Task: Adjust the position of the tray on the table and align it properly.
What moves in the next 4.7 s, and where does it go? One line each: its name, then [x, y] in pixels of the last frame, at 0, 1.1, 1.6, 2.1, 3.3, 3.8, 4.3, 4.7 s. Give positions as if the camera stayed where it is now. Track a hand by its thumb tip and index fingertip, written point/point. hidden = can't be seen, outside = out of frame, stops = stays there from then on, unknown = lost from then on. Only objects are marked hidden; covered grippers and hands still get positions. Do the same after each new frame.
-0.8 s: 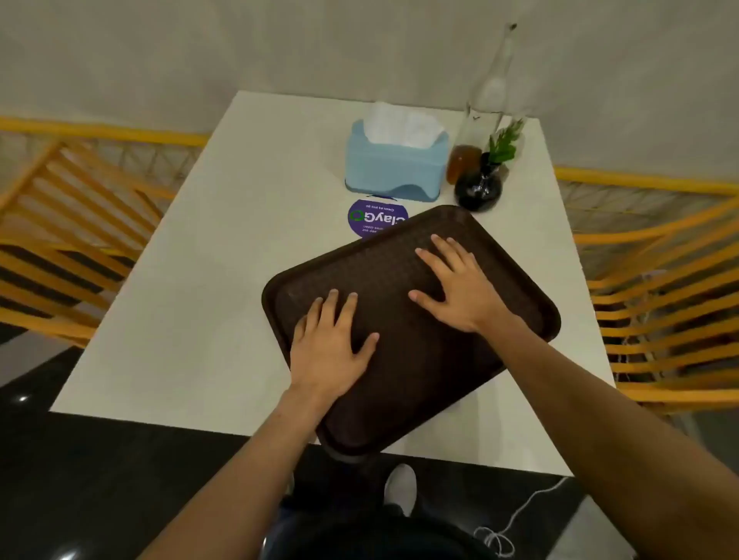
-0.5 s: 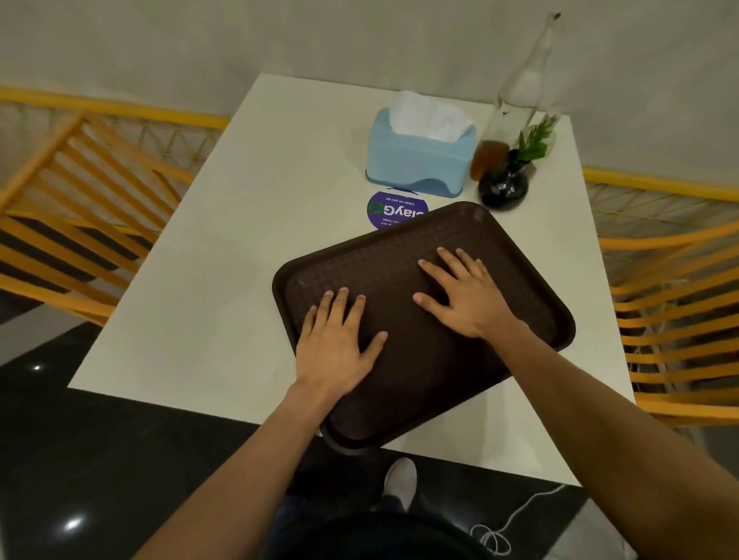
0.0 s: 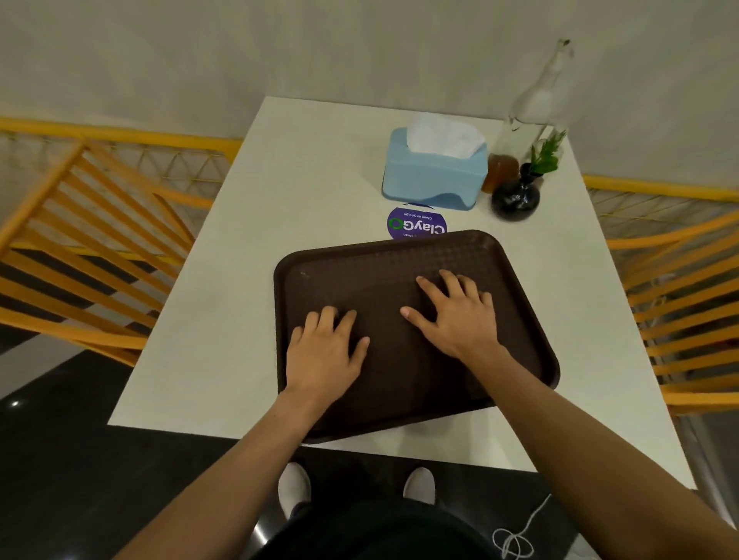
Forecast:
dark brown plastic tray: [408, 328] [329, 332] [318, 316] [298, 311] [282, 283] [288, 270] stops
left hand: [365, 336]/[348, 311] [274, 356]/[268, 333] [224, 315]/[205, 290] [207, 306]/[197, 272] [208, 291]/[191, 254] [216, 280]/[196, 245] stops
right hand: [407, 306]/[422, 279] [384, 270]/[390, 255] [384, 274]/[387, 256] [371, 289]/[379, 262] [340, 307]/[371, 279] [340, 285]/[373, 259] stops

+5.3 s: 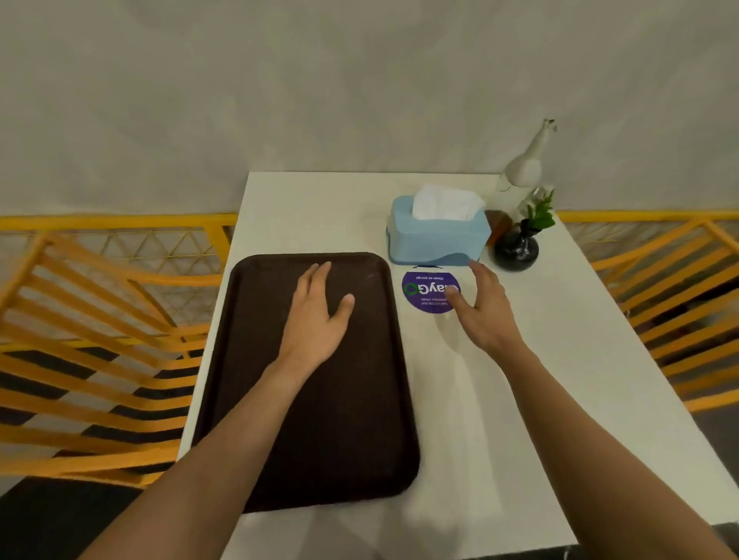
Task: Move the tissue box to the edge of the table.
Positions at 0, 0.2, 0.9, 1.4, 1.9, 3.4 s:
light blue tissue box: [439, 229] [439, 229] [440, 226] [405, 215] [321, 202] [285, 169]
left hand: [350, 294]/[326, 261] [412, 260]/[374, 229] [433, 245]/[406, 215] [397, 229]/[369, 202] [308, 215]/[283, 188] [267, 178]/[244, 152]
right hand: [446, 287]/[468, 262] [468, 248]/[489, 223] [461, 244]/[481, 216] [431, 228]/[447, 205] [347, 213]/[361, 193] [308, 182]/[323, 168]

